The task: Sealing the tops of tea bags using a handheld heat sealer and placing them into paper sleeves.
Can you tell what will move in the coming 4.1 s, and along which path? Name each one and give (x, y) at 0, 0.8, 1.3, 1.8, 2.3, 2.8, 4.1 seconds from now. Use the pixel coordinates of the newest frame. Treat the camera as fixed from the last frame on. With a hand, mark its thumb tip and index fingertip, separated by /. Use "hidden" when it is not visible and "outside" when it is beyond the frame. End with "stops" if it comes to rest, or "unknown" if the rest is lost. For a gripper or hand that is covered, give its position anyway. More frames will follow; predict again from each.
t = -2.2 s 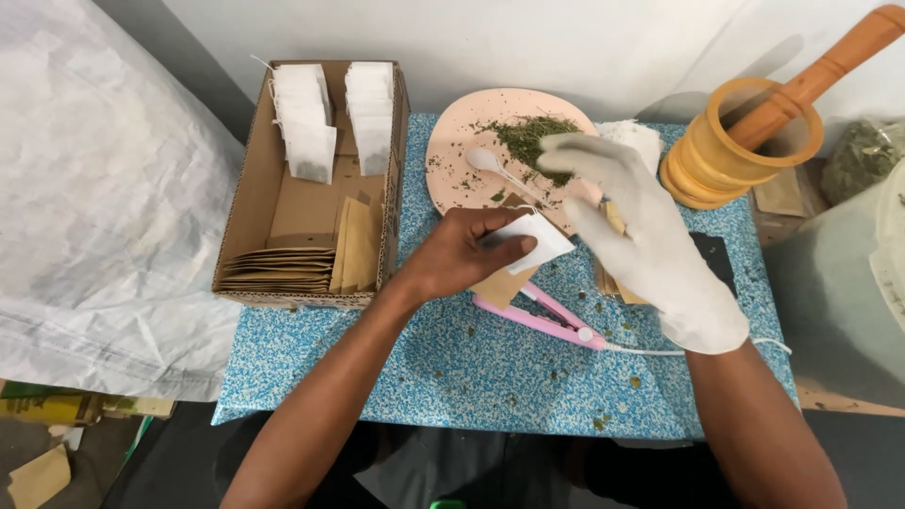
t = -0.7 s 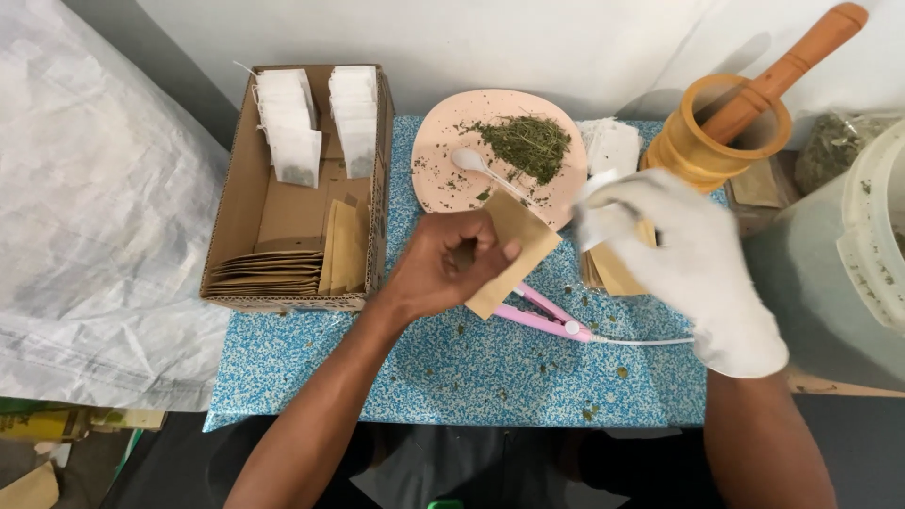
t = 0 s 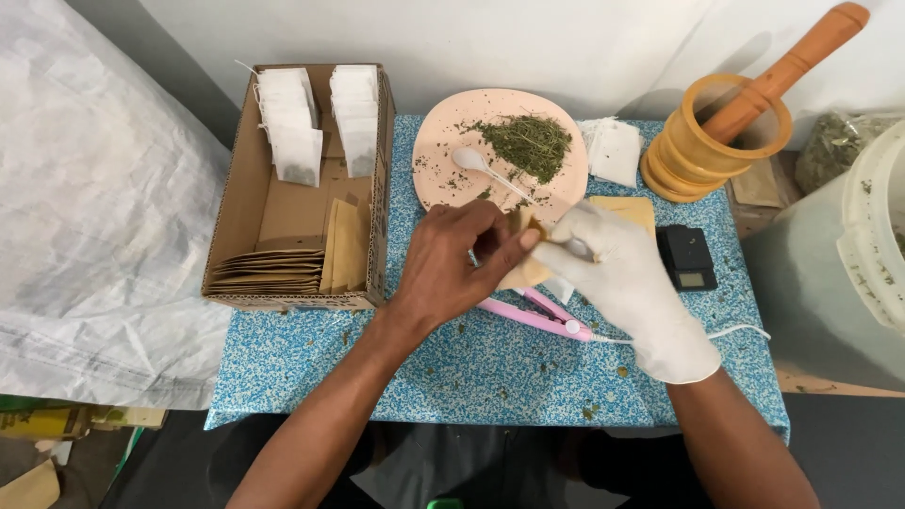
brown paper sleeve: (519, 254) (512, 281) (526, 271) (533, 287) (531, 291) (529, 300) (502, 274)
white filled tea bag: (564, 277) hidden hidden hidden hidden hidden (559, 247)
left hand: (529, 242)/(508, 244) (520, 257)/(511, 260) (547, 309)/(546, 240) (538, 336)/(565, 240) (549, 351)/(562, 252) (555, 358)/(561, 255) (534, 320)/(498, 241)
right hand: (536, 247)/(548, 262) (530, 270)/(539, 266) (535, 270)/(524, 268) (552, 302)/(542, 303) (535, 305)/(528, 301) (518, 301)/(514, 287) (572, 256)/(561, 238)

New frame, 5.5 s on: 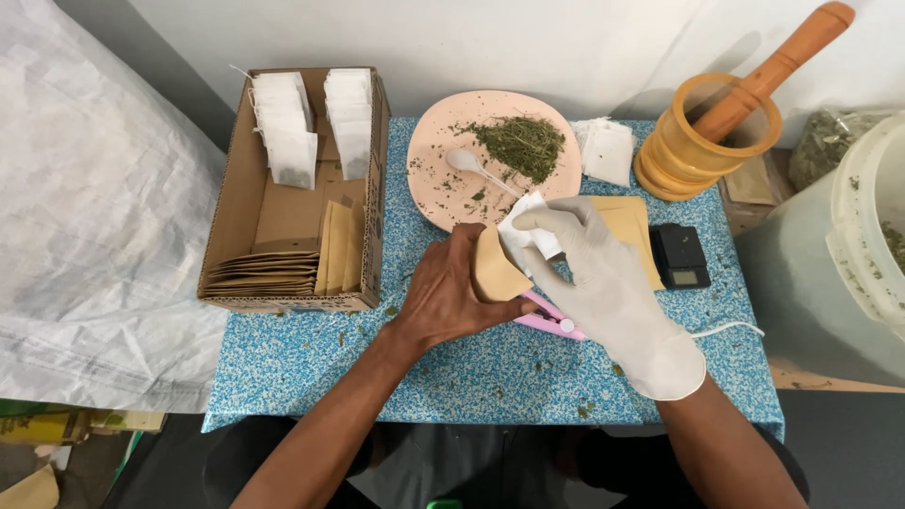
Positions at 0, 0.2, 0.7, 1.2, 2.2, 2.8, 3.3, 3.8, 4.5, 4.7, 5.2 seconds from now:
brown paper sleeve: (495, 269) (488, 262) (488, 259) (488, 259) (485, 255) (483, 277) (484, 294) (491, 296) (490, 285) stops
white filled tea bag: (527, 232) (519, 235) (516, 240) (509, 247) (503, 252) hidden hidden hidden hidden hidden hidden
left hand: (529, 311)/(484, 235) (524, 301)/(477, 231) (517, 293)/(474, 228) (516, 284)/(473, 228) (502, 270)/(471, 235) (457, 293)/(496, 243) (464, 311)/(514, 271) (468, 312)/(514, 272) (436, 289)/(496, 253) (444, 287)/(500, 254) (458, 289)/(509, 248)
right hand: (527, 252)/(520, 226) (517, 268)/(516, 235) (532, 247)/(526, 187) (515, 245)/(513, 244) (487, 267)/(485, 268) (518, 290)/(512, 304) (509, 307)/(513, 320) (498, 311)/(530, 332) (514, 305)/(536, 318) (511, 311)/(543, 325) (502, 302)/(539, 312)

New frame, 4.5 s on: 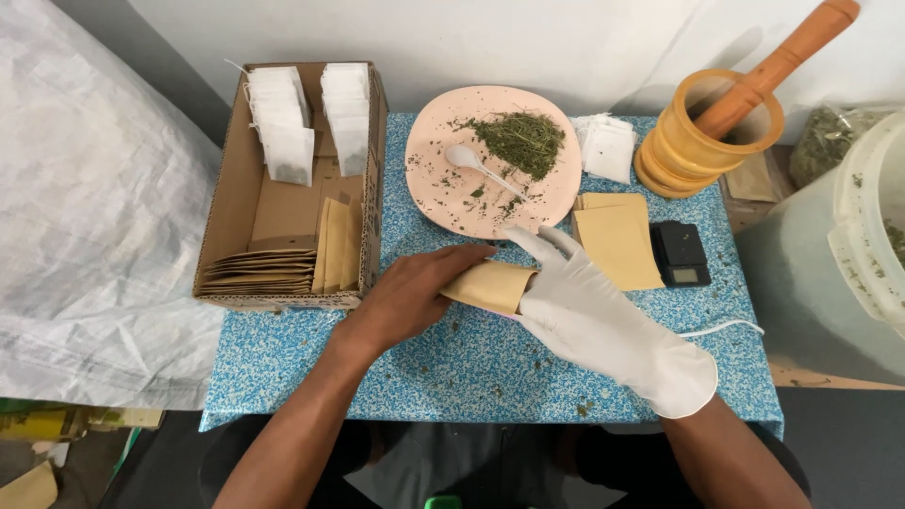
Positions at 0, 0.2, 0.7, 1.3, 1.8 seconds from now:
left hand: (434, 290)/(495, 253) (442, 288)/(499, 254) (457, 289)/(508, 248) stops
right hand: (513, 306)/(535, 319) (510, 311)/(542, 326) (501, 303)/(538, 313) (515, 311)/(549, 327) (502, 307)/(560, 318)

